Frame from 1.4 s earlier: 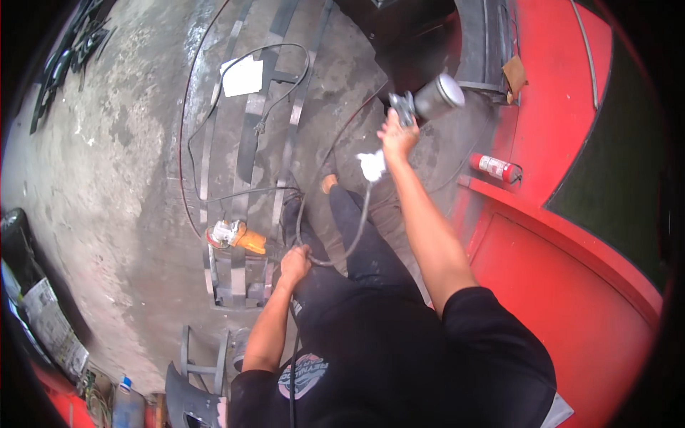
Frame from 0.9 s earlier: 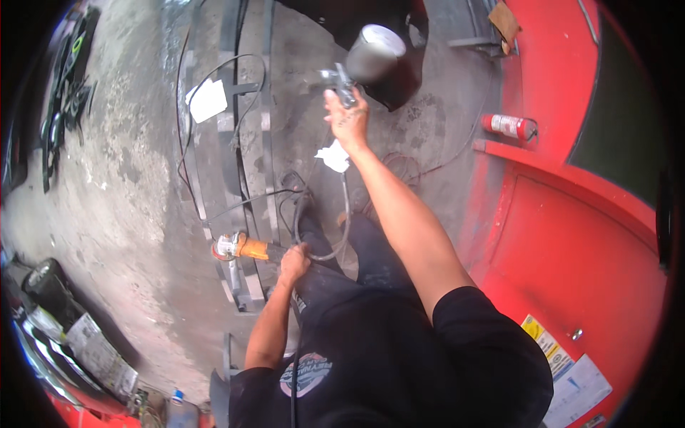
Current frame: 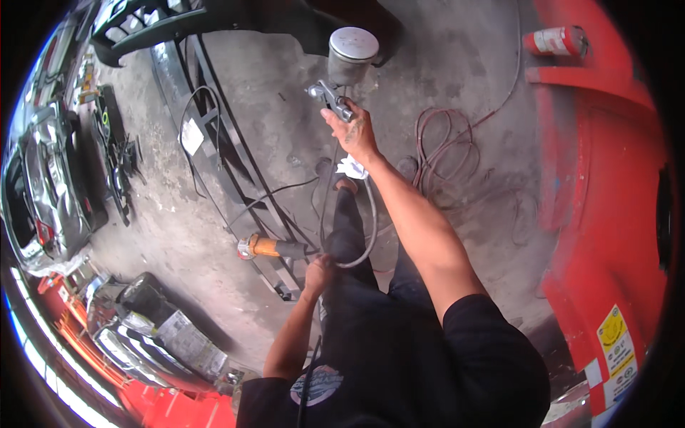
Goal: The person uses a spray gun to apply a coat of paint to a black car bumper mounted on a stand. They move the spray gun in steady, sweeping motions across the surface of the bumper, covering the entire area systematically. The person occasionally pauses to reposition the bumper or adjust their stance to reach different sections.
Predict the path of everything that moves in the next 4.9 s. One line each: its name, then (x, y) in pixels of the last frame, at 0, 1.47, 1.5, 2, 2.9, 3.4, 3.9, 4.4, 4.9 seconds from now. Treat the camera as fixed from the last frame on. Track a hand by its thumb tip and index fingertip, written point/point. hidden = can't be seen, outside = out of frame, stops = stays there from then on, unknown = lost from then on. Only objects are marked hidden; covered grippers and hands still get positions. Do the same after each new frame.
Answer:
silver paint spray gun with cup: (340, 86) (453, 85) (455, 86) (437, 19) (406, 42) (320, 24) (372, 81) (237, 50) (339, 57)
long air hose: (372, 238) (462, 222) (462, 222) (416, 186) (347, 204) (323, 209) (318, 219) (294, 195) (303, 204)
left hand: (333, 263)/(333, 257) (395, 246)/(396, 236) (394, 248)/(395, 239) (361, 241)/(361, 233) (310, 243)/(309, 237) (302, 245)/(301, 237) (297, 250)/(297, 242) stops
right hand: (327, 113)/(334, 109) (453, 100)/(451, 94) (454, 102)/(452, 97) (421, 29)/(420, 29) (378, 52)/(385, 51) (291, 49)/(301, 50) (343, 89)/(354, 86) (223, 76)/(233, 70) (306, 75)/(318, 74)

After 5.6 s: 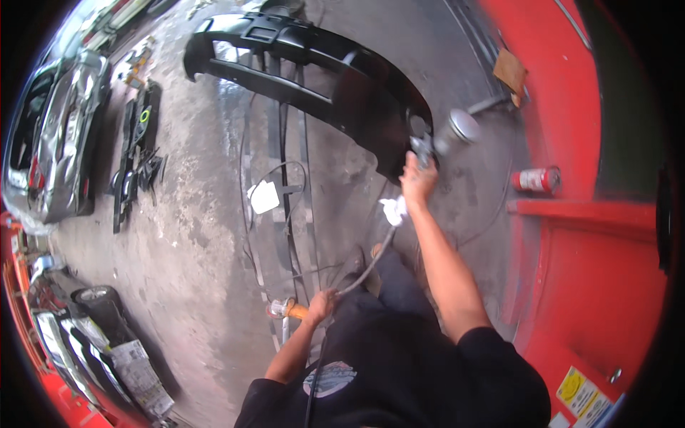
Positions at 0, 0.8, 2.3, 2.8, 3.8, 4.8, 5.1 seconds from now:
silver paint spray gun with cup: (435, 144) (326, 60) (247, 11) (349, 18) (207, 58) (213, 78) (215, 47)
long air hose: (375, 262) (347, 207) (291, 139) (343, 176) (282, 122) (291, 148) (279, 149)
left hand: (339, 297)/(336, 292) (338, 270)/(331, 266) (322, 231)/(320, 220) (332, 251)/(333, 244) (322, 224)/(319, 210) (334, 244)/(336, 239) (329, 240)/(330, 236)
right hand: (407, 152)/(413, 151) (311, 79)/(319, 77) (239, 33)/(245, 34) (329, 36)/(335, 38) (208, 73)/(215, 67) (212, 93)/(220, 84) (208, 64)/(213, 66)

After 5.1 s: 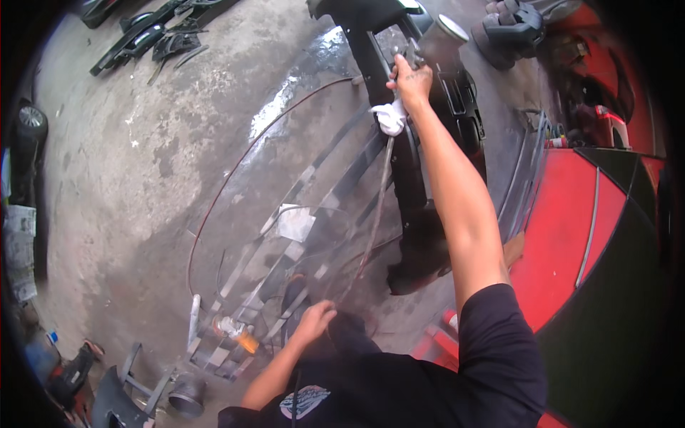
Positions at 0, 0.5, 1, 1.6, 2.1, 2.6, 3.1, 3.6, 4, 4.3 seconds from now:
silver paint spray gun with cup: (422, 56) (472, 194) (399, 83) (435, 203) (462, 107) (463, 169) (465, 198) (462, 193) (468, 168) (453, 151)
long air hose: (375, 225) (380, 327) (352, 246) (372, 343) (370, 263) (366, 304) (371, 322) (374, 320) (390, 301) (398, 297)
left hand: (333, 314)/(331, 306) (302, 329)/(305, 323) (304, 318)/(305, 312) (292, 336)/(300, 330) (309, 322)/(307, 313) (299, 329)/(297, 322) (288, 328)/(292, 321) (293, 343)/(293, 335) (314, 339)/(308, 328) (327, 339)/(319, 330)
right hand: (395, 57)/(393, 63) (446, 197)/(444, 200) (376, 96)/(382, 98) (413, 211)/(411, 218) (432, 113)/(433, 117) (438, 170)/(440, 171) (443, 205)/(439, 205) (448, 202)/(443, 201) (455, 177)/(453, 171) (442, 166)/(440, 158)

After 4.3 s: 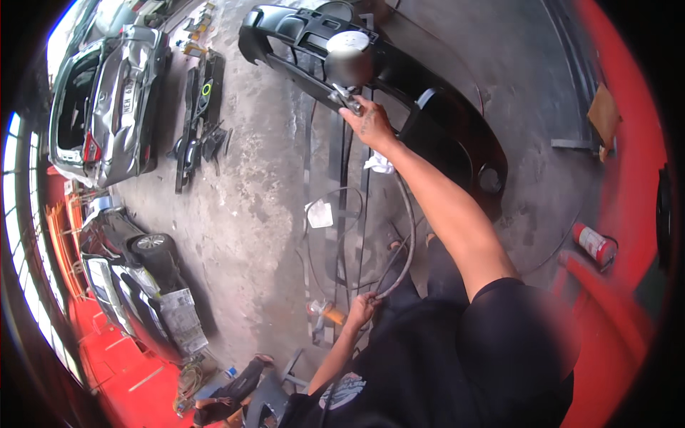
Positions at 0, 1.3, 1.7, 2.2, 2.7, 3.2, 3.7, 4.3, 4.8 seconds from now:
silver paint spray gun with cup: (347, 86) (263, 68) (258, 32) (420, 80) (446, 84) (500, 145) (533, 204) (522, 201) (529, 258)
long air hose: (412, 244) (366, 163) (341, 163) (401, 267) (400, 263) (413, 294) (423, 298) (421, 314) (426, 324)
left hand: (380, 301)/(376, 294) (386, 262)/(382, 248) (374, 255)/(373, 246) (366, 284)/(366, 279) (362, 280)/(362, 274) (356, 287)/(356, 280) (356, 292)/(357, 283) (355, 306)/(356, 297) (361, 309)/(364, 304)
right hand: (341, 110)/(348, 100) (268, 82)/(271, 71) (254, 55)/(263, 45) (396, 105)/(404, 103) (417, 98)/(420, 102) (475, 156)/(474, 156) (510, 201)/(509, 207) (501, 213)/(496, 210) (514, 253)/(512, 257)

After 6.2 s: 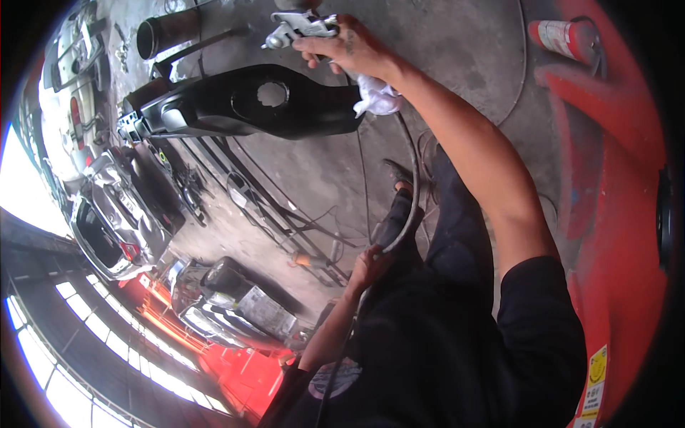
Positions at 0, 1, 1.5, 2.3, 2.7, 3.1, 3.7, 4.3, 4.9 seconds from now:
silver paint spray gun with cup: (300, 21) (251, 18) (168, 38) (233, 38) (104, 94) (118, 94) (100, 106) (98, 95) (89, 120)
long air hose: (415, 193) (439, 151) (364, 21) outside outside outside (134, 15) (87, 41) (98, 58)
left hand: (389, 260)/(384, 253) (402, 221)/(396, 213) (439, 161)/(443, 157) (423, 38)/(438, 51) outside/(357, 4) outside outside (166, 8)/outside (139, 40)/(149, 32)
right hand: (297, 46)/(303, 54) (282, 44)/(288, 33) (184, 32)/(181, 29) (243, 8)/(237, 20) (113, 82)/(113, 82) (125, 75)/(123, 82) (104, 97)/(106, 99) (95, 84)/(100, 88) (94, 117)/(94, 116)

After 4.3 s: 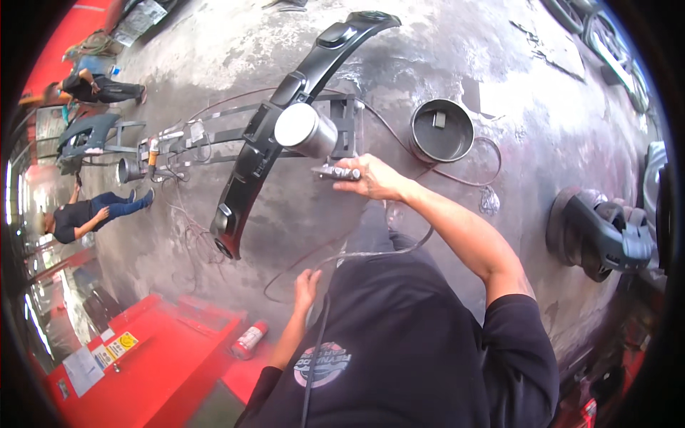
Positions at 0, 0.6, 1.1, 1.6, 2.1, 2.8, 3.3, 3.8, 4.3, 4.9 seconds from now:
silver paint spray gun with cup: (329, 160) (426, 7) (334, 63) (446, 14) (373, 13) outside outside outside outside (428, 5)
long air hose: (394, 251) (438, 157) (430, 165) (499, 127) (500, 131) (511, 61) (498, 47) (517, 55) (510, 44) (529, 47)
left hand: (318, 271)/(313, 279) (351, 217)/(345, 228) (365, 216)/(356, 228) (446, 204)/(441, 220) (448, 208)/(441, 220) (500, 155)/(496, 167) (499, 132)/(495, 142) (495, 137)/(489, 145) (504, 102)/(501, 112) (504, 100)/(501, 111)
right hand: (340, 182)/(339, 165) (411, 24)/(420, 18) (354, 76)/(348, 67) (438, 22)/(443, 23) (392, 25)/(384, 29) (386, 1)/(382, 1) outside (408, 1)/(400, 6) (420, 1)/(425, 3) (439, 5)/(436, 13)

